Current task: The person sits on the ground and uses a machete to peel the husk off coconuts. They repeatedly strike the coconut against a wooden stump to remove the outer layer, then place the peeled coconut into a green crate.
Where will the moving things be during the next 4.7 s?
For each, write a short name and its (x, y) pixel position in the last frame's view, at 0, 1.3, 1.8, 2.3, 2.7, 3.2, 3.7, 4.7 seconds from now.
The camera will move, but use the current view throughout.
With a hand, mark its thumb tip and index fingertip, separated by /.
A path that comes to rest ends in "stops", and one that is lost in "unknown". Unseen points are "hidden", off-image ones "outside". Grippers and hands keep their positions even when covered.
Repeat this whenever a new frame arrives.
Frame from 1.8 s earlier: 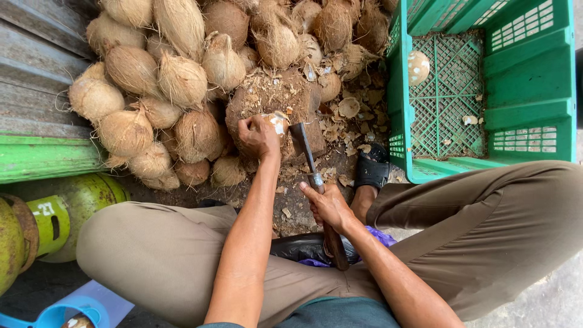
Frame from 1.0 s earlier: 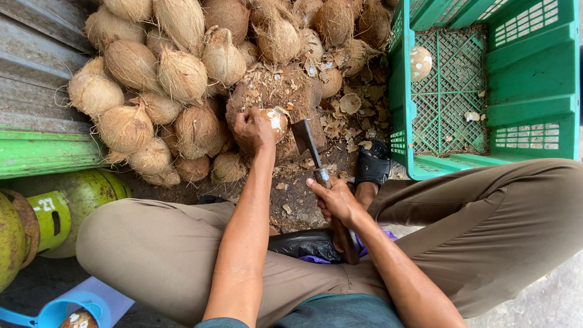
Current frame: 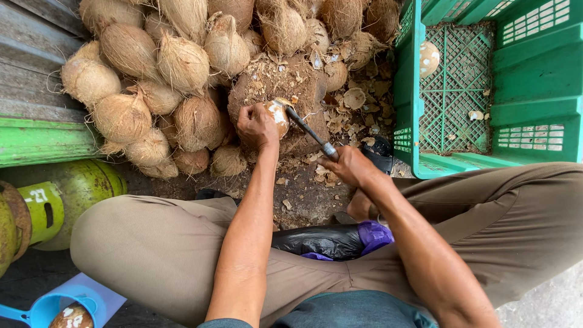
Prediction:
machete with wooden handle: (331, 152) (327, 137) (343, 131) (389, 119) (346, 140) (333, 149) (324, 150) (323, 146)
peeled coconut with white patches: (273, 119) (273, 122) (279, 127) (287, 128) (275, 120) (282, 126) (284, 124) (282, 117)
left hand: (257, 106)/(259, 116) (257, 107)/(262, 117) (265, 108)/(266, 115) (293, 127)/(261, 103) (292, 135)/(262, 101) (286, 112)/(275, 105) (279, 103)/(280, 108) (269, 94)/(274, 105)
right hand: (319, 163)/(335, 174) (320, 152)/(333, 154) (340, 150)/(364, 148) (379, 141)/(400, 143) (327, 148)/(341, 161) (320, 154)/(325, 168) (310, 151)/(320, 167) (306, 146)/(319, 161)

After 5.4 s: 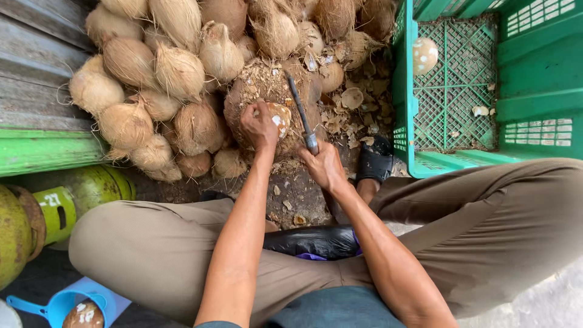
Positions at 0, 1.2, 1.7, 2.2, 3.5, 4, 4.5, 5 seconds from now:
machete with wooden handle: (312, 143) (315, 147) (303, 157) (307, 156) (302, 149) (316, 148) (332, 143) (325, 147)
peeled coconut with white patches: (276, 119) (260, 121) (267, 124) (263, 118) (366, 89) (486, 71) stops
white coconut fragment: hidden hidden hidden (278, 130) (278, 130) (282, 132) (285, 132) (340, 79)
left hand: (262, 105)/(268, 116) (273, 136)/(256, 107) (275, 131)/(258, 108) (273, 124)/(254, 104) (366, 72)/(363, 74) (270, 88)/(267, 81) (271, 123)/(272, 117) (333, 76)/(327, 62)
right hand: (301, 153)/(311, 165) (301, 152)/(312, 163) (289, 160)/(300, 173) (294, 160)/(295, 167) (293, 162)/(306, 173) (301, 151)/(313, 165) (317, 143)/(322, 157) (310, 149)/(317, 162)

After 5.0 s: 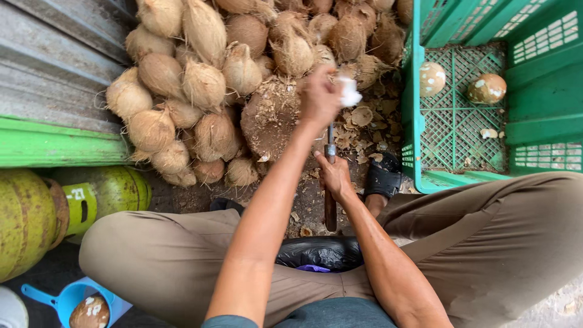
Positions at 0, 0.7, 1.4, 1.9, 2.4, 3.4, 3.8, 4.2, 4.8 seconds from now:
machete with wooden handle: (331, 153) (312, 147) (296, 141) (300, 147) (345, 128) (317, 159) (316, 161) (315, 156) (314, 162)
white coconut fragment: (348, 91) (384, 125) stops
brown fibrous coconut: (216, 136) (211, 135) (215, 124) (213, 130) (282, 141) (276, 134) (274, 139) (273, 133) (262, 133)
left hand: (339, 86)/(335, 74) (206, 120)/(185, 117) (238, 140)/(191, 122) (235, 132)/(183, 111) (296, 159)/(261, 108) (260, 109)/(258, 113) (259, 112)/(259, 117) (261, 110)/(258, 114) (240, 111)/(241, 122)
right hand: (316, 155)/(322, 167) (302, 153)/(309, 163) (285, 149)/(294, 158) (292, 153)/(298, 156) (329, 141)/(333, 142) (304, 168)/(313, 180) (302, 172)/(311, 183) (302, 166)/(307, 175) (305, 177)/(312, 184)

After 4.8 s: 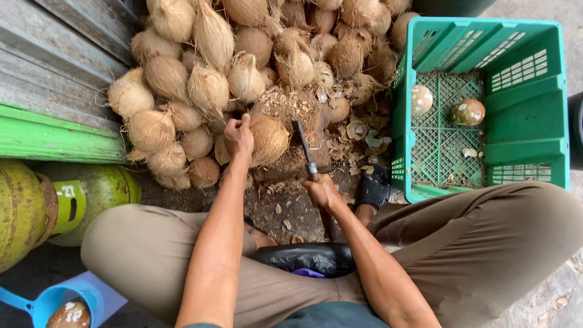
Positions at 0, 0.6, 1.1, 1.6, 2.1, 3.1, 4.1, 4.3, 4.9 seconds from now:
machete with wooden handle: (312, 170) (328, 150) (327, 146) (332, 146) (350, 135) (314, 162) (309, 171) (319, 163) (322, 154)
brown fibrous coconut: (265, 139) (267, 149) (277, 146) (276, 145) (280, 143) (278, 141) (271, 134) (279, 142) (282, 143)
left hand: (244, 118)/(243, 129) (270, 125)/(256, 105) (264, 123)/(260, 136) (261, 126)/(257, 135) (260, 129)/(259, 135) (263, 115)/(251, 113) (245, 115)/(250, 128) (247, 114)/(251, 120) (258, 118)/(258, 124)
right hand: (303, 184)/(309, 191) (313, 161)/(319, 170) (315, 155)/(320, 164) (314, 154)/(318, 169) (318, 147)/(322, 162) (300, 168)/(308, 179) (299, 175)/(305, 185) (307, 166)/(306, 174) (309, 159)/(315, 173)

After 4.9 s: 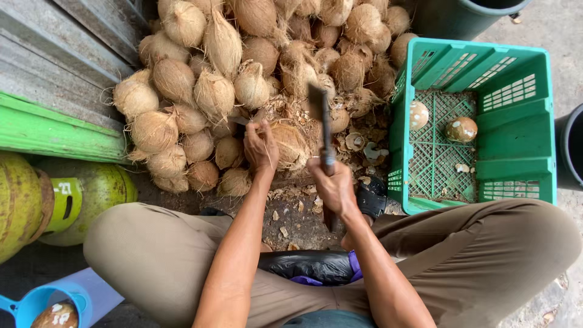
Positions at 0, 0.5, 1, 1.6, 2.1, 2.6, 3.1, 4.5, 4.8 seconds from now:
machete with wooden handle: (328, 159) (334, 151) (344, 154) (351, 151) (314, 169) (329, 153) (331, 159) (324, 157) (336, 151)
brown fibrous coconut: (286, 147) (286, 142) (283, 143) (281, 141) (273, 138) (267, 149) (278, 146) (276, 149) (292, 148)
left hand: (264, 121)/(263, 127) (269, 124)/(266, 130) (261, 125)/(256, 133) (256, 124)/(247, 134) (252, 122)/(248, 129) (262, 123)/(228, 133) (270, 127)/(244, 124) (265, 125)/(234, 131) (302, 166)/(273, 121)
right hand: (315, 163)/(321, 177) (319, 164)/(321, 175) (321, 161)/(325, 176) (322, 151)/(323, 166) (302, 162)/(305, 174) (313, 158)/(322, 173) (313, 164)/(319, 180) (313, 163)/(320, 176) (321, 157)/(327, 168)

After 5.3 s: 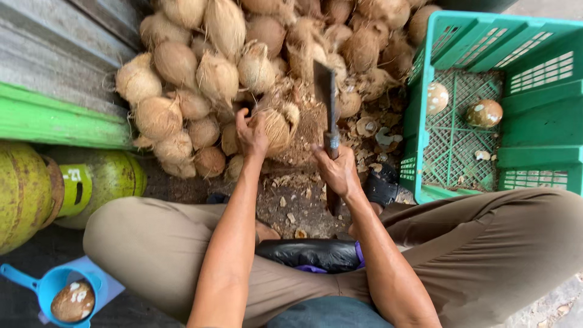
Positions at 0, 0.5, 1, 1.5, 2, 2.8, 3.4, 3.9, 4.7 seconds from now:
machete with wooden handle: (332, 141) (329, 135) (335, 136) (297, 163) (326, 140) (319, 136) stops
clump of coconut husk: hidden hidden hidden hidden hidden (298, 122) (303, 127) (298, 166) (479, 33)
left hand: (258, 116)/(246, 112) (250, 118)/(241, 125) (253, 120)/(238, 123) (249, 119)/(233, 118) (288, 130)/(239, 108) (280, 128)/(269, 105) (275, 113)/(269, 108) (277, 108)/(277, 115) (291, 135)/(268, 109)
right hand: (316, 150)/(325, 167) (308, 148)/(313, 164) (307, 143)/(313, 157) (288, 172)/(286, 175) (321, 148)/(334, 134) (282, 126)/(310, 112) (295, 122)/(294, 121) (279, 175)/(288, 163) (449, 83)/(444, 54)

